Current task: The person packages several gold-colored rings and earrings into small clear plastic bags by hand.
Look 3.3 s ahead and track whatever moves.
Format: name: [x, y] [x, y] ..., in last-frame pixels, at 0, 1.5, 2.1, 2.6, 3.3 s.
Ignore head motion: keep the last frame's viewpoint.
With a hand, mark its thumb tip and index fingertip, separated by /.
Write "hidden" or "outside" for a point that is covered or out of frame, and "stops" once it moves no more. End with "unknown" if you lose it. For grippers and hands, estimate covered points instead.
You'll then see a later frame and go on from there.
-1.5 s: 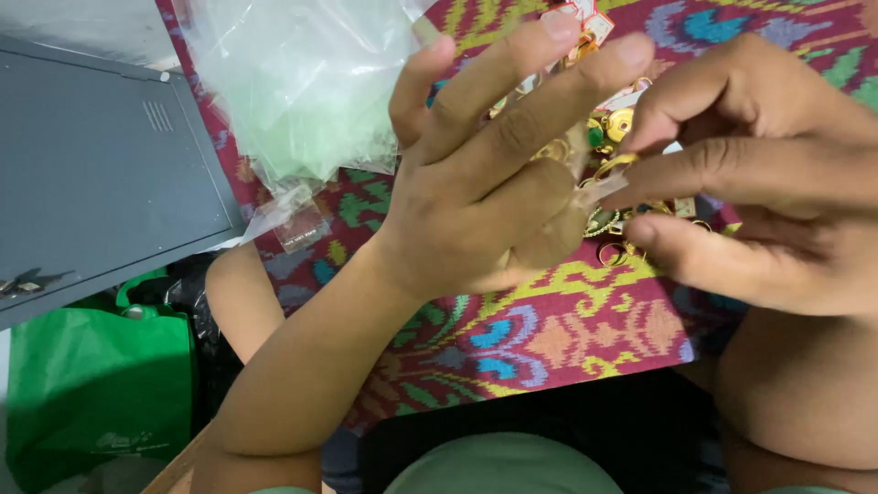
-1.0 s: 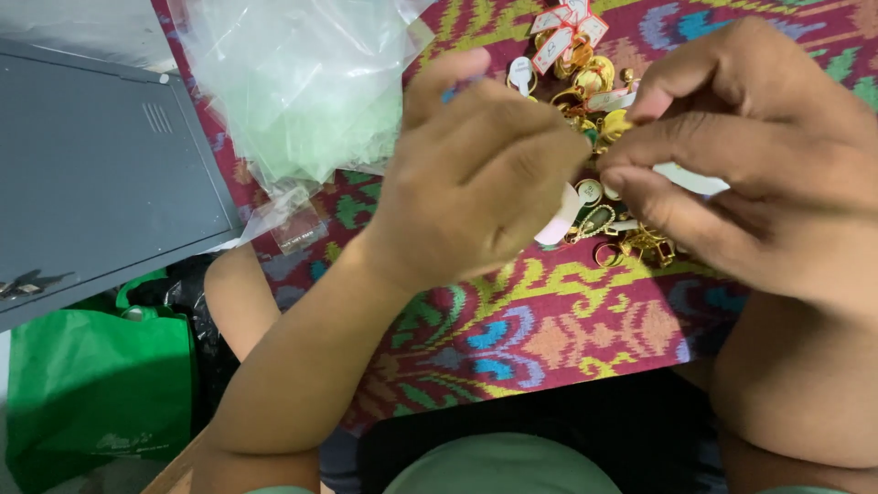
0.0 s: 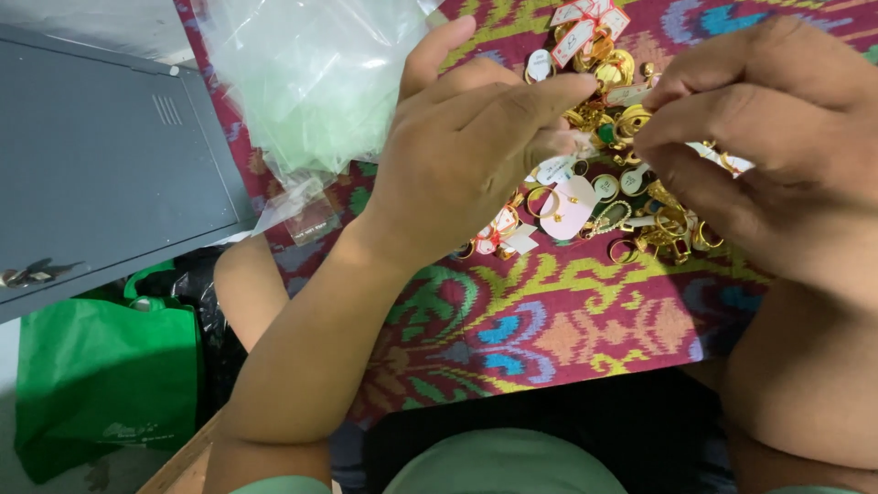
small clear plastic bag: [604, 137] [588, 144] [631, 100] [658, 80] [710, 56]
gold ring: hidden [595, 136] [617, 116] [618, 115] [662, 78]
left hand: [585, 131]/[582, 78] [596, 140]/[586, 77] [579, 138]/[574, 56] [573, 147]/[581, 73] [558, 116]/[548, 39]
right hand: [650, 139]/[654, 135] [610, 181]/[628, 138] [737, 100]/[752, 83] [819, 108]/[775, 109] [809, 132]/[789, 109]

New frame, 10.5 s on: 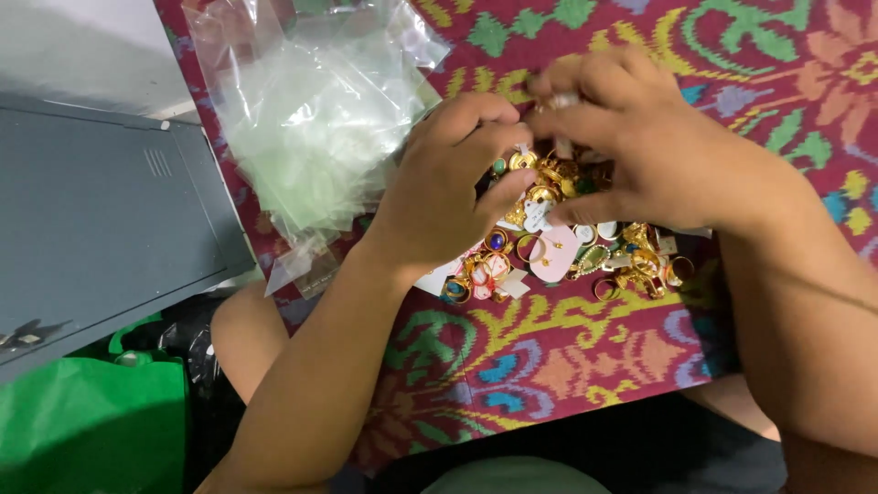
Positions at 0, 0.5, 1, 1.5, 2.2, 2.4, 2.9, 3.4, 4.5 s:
gold ring with white tag on red string: hidden hidden [539, 155] [530, 147] [525, 138] [518, 127] [539, 116] [580, 67] [613, 77]
bunch of gold rings with red-and-white tags: [557, 107] [602, 139] [619, 133] stops
left hand: [528, 177]/[522, 150] [535, 199]/[542, 150] [516, 162]/[533, 138] [508, 156]/[524, 123] [505, 148]/[521, 126] [490, 139]/[501, 117] [480, 125]/[486, 98] [441, 111]/[412, 40] [495, 117]/[480, 75]
right hand: [570, 220]/[533, 139] [611, 114]/[617, 102] [567, 181]/[538, 123] [571, 151]/[558, 116] [553, 180]/[539, 138] [564, 156]/[560, 141] [567, 123]/[573, 123] [607, 51]/[608, 52] [641, 56]/[630, 42]

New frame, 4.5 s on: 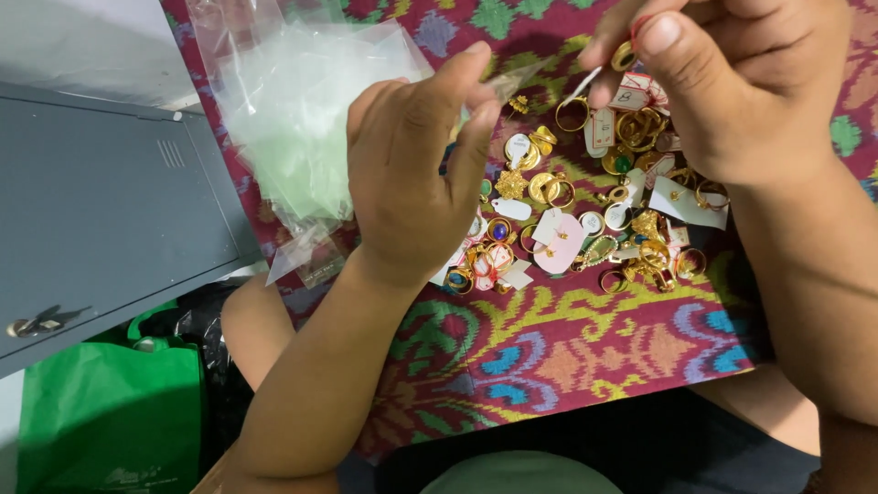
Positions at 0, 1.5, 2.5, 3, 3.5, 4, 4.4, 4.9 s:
small clear plastic bag: [505, 85] [520, 137] [523, 134] [526, 120] [541, 130] [539, 139] [537, 137] [539, 126]
gold ring with white tag on red string: [620, 58] [566, 123] hidden hidden [605, 89] [592, 121] [591, 117] [615, 92]
left hand: [494, 103]/[476, 58] [488, 109]/[419, 36] [543, 148]/[524, 121] [514, 125]/[512, 107] [522, 133]/[513, 128] [532, 150]/[491, 160] [537, 158]/[483, 166] [516, 133]/[504, 127]
right hand: [649, 33]/[638, 19] [572, 137]/[575, 139] [572, 120]/[565, 109] [624, 95]/[616, 69] [714, 83]/[709, 54] [712, 110]/[698, 94] [704, 114]/[691, 108] [748, 91]/[738, 75]

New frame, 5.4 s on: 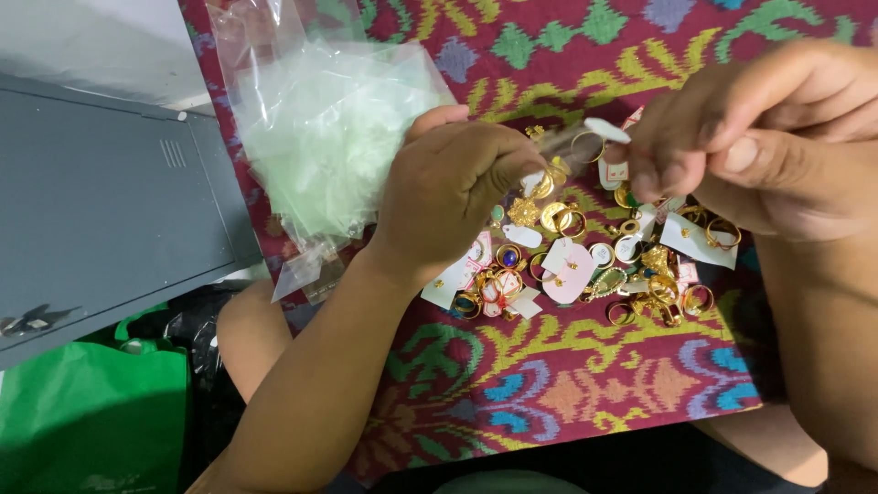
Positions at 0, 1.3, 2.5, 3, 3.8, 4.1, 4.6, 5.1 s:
small clear plastic bag: [556, 148] [556, 178] [572, 163] [577, 162] [631, 87] [627, 93] [609, 113] [591, 127]
gold ring with white tag on red string: [619, 134] [593, 171] [587, 156] [564, 163] [635, 87] [636, 101] [585, 127] [580, 138]
left hand: [544, 165]/[527, 160] [550, 171]/[532, 164] [560, 190]/[535, 156] [554, 180]/[531, 150] [538, 154]/[530, 138] [537, 149]/[531, 142] [525, 141]/[518, 126] [526, 144]/[501, 81]
right hand: [735, 144]/[724, 139] [701, 166]/[690, 160] [610, 172]/[626, 150] [615, 183]/[624, 131] [706, 81]/[754, 26] [745, 74]/[784, 16] [653, 137]/[650, 115] [630, 151]/[656, 149]

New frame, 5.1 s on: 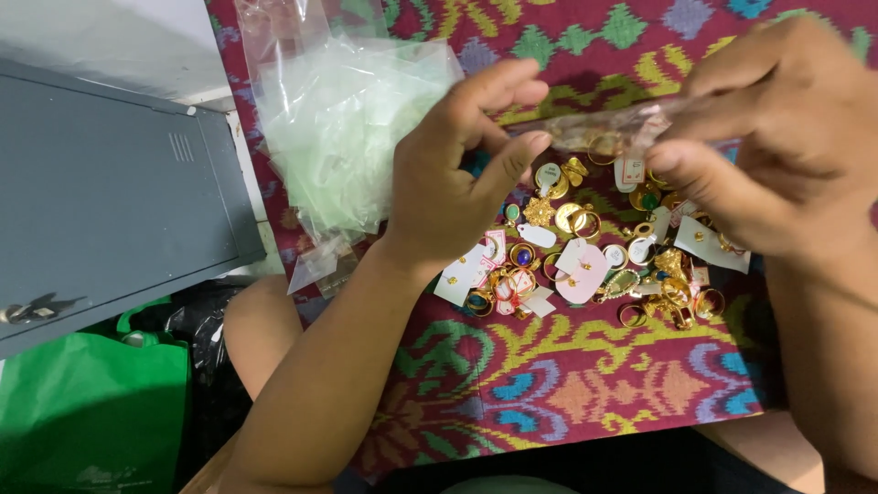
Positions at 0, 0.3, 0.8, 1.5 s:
small clear plastic bag: [610, 130] [609, 141] [630, 94] [602, 120]
gold ring with white tag on red string: [598, 141] [586, 149] [589, 133] [579, 144]
left hand: [544, 146]/[523, 82] [546, 150]/[547, 130] [538, 141]/[536, 123] [552, 167]/[549, 112]
right hand: [648, 156]/[673, 154] [642, 159]/[668, 151] [686, 125]/[757, 34] [656, 154]/[722, 68]

